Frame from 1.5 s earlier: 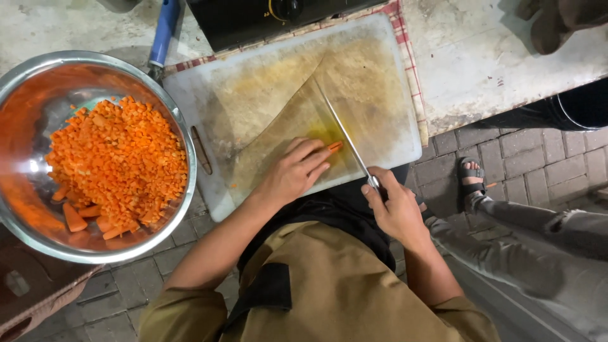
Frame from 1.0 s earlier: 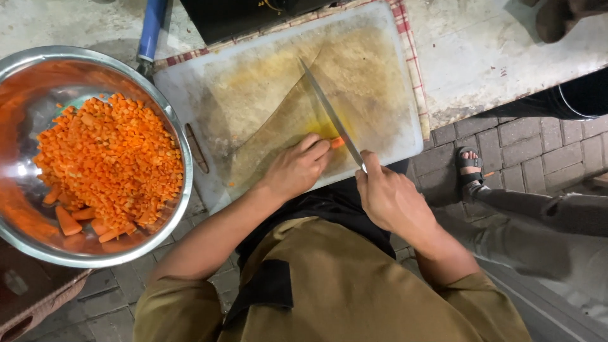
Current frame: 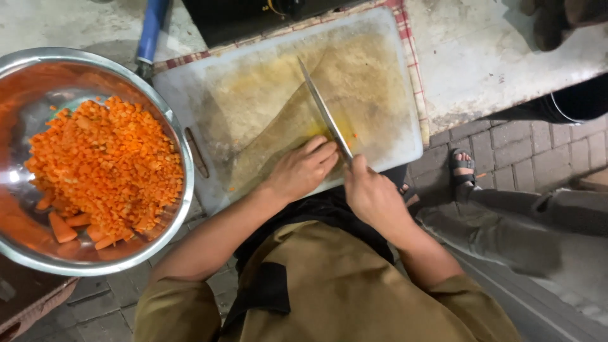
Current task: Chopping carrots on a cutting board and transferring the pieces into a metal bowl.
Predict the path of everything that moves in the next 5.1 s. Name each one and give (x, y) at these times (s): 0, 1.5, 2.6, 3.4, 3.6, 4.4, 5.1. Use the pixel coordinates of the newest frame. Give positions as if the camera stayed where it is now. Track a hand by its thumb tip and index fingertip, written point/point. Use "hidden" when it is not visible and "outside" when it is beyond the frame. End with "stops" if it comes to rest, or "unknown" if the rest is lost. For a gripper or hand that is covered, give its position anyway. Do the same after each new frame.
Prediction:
large kitchen knife: (332, 123) (329, 131) (324, 131) (338, 154) (404, 188) (325, 163) (318, 152)
left hand: (334, 155)/(333, 157) (335, 156)/(333, 160) (324, 156)/(326, 155) (357, 158)/(359, 152) (346, 150)/(352, 143) (355, 127)/(328, 91) (38, 165)/(55, 165)
right hand: (347, 177)/(357, 174) (346, 182)/(355, 184) (339, 186)/(349, 178) (373, 197)/(387, 184) (440, 232)/(448, 211) (334, 192)/(331, 189) (348, 194)/(342, 177)

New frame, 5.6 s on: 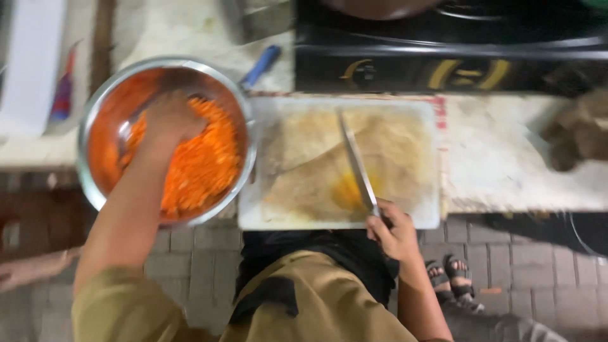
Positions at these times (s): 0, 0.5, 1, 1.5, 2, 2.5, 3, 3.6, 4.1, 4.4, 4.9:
large kitchen knife: (362, 176) (357, 174) (359, 175) (360, 173) (394, 172) (375, 184) (361, 181) (370, 182) (369, 177) (376, 180) (384, 182)
carrot chunk: hidden hidden (155, 121) (131, 106) (287, 168) (374, 200) (366, 199) (368, 194) (366, 193) (371, 189) (377, 193)
left hand: (208, 119)/(186, 106) (192, 120)/(174, 97) (164, 126)/(167, 119) (135, 107)/(141, 106) (286, 174)/(292, 171) (358, 194)/(373, 201) (352, 201)/(364, 198) (362, 195)/(366, 194) (361, 194)/(368, 191) (361, 192)/(368, 192) (359, 183)/(373, 191)
right hand: (373, 217)/(368, 203) (374, 217)/(369, 200) (375, 216)/(370, 200) (375, 215)/(372, 199) (399, 224)/(400, 205) (389, 231)/(385, 209) (365, 220)/(376, 217) (380, 229)/(385, 217) (375, 226)/(382, 222) (386, 230)/(393, 218) (393, 228)/(399, 232)

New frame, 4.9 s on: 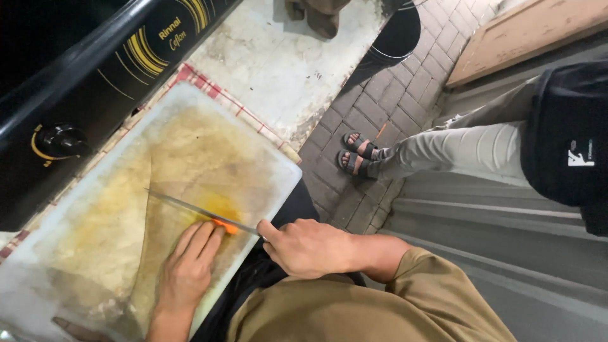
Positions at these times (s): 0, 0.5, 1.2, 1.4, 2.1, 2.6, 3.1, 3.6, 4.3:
large kitchen knife: (217, 218) (216, 217) (214, 224) (214, 205) (238, 193) (242, 190) (231, 202) (228, 202) (215, 201)
carrot chunk: (225, 226) (228, 226) (223, 227) (219, 232) (225, 228) (224, 228) (218, 216) (216, 215) hidden
left hand: (201, 240)/(221, 228) (202, 239)/(223, 227) (213, 253)/(223, 233) (213, 249)/(218, 232) (229, 231)/(226, 227) (227, 216)/(220, 219) (221, 220)/(221, 216) (213, 223)/(217, 212) (214, 228)/(218, 220)
right hand: (265, 247)/(274, 237) (263, 247)/(274, 238) (247, 254)/(247, 233) (255, 236)/(262, 221) (272, 226)/(272, 222) (276, 224)/(276, 215) (271, 226)/(272, 212) (273, 229)/(277, 216) (261, 231)/(270, 221)

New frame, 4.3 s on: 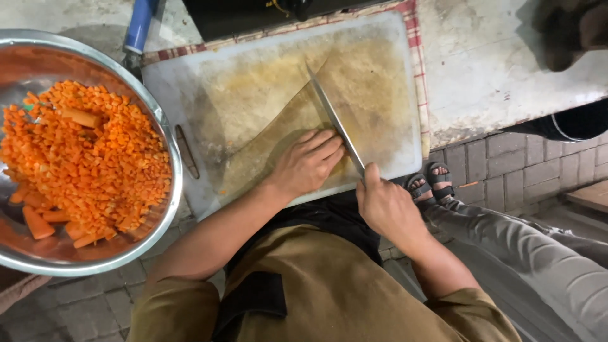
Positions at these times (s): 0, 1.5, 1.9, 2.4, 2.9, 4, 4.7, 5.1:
large kitchen knife: (343, 133) (379, 129) (383, 130) (388, 131) (376, 152) (363, 146) (351, 118) (350, 125)
left hand: (342, 156)/(343, 151) (349, 149)/(351, 133) (356, 150)/(352, 144) (359, 145)/(361, 139) (352, 158)/(352, 140) (350, 153)/(347, 152) (348, 149)/(340, 155) (353, 151)/(342, 156)
right hand: (359, 187)/(371, 184) (378, 190)/(383, 151) (378, 183)/(375, 152) (377, 186)/(369, 168) (376, 204)/(381, 176) (369, 196)/(366, 170) (358, 173)/(363, 174) (362, 182)/(373, 179)

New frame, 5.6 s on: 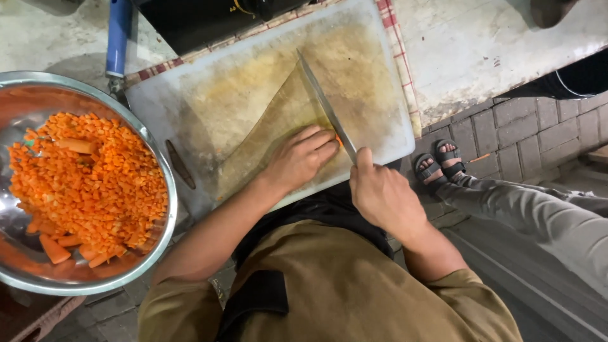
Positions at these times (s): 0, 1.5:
large kitchen knife: (334, 120) (321, 106)
right hand: (354, 171)/(363, 171) (343, 157)/(348, 155)

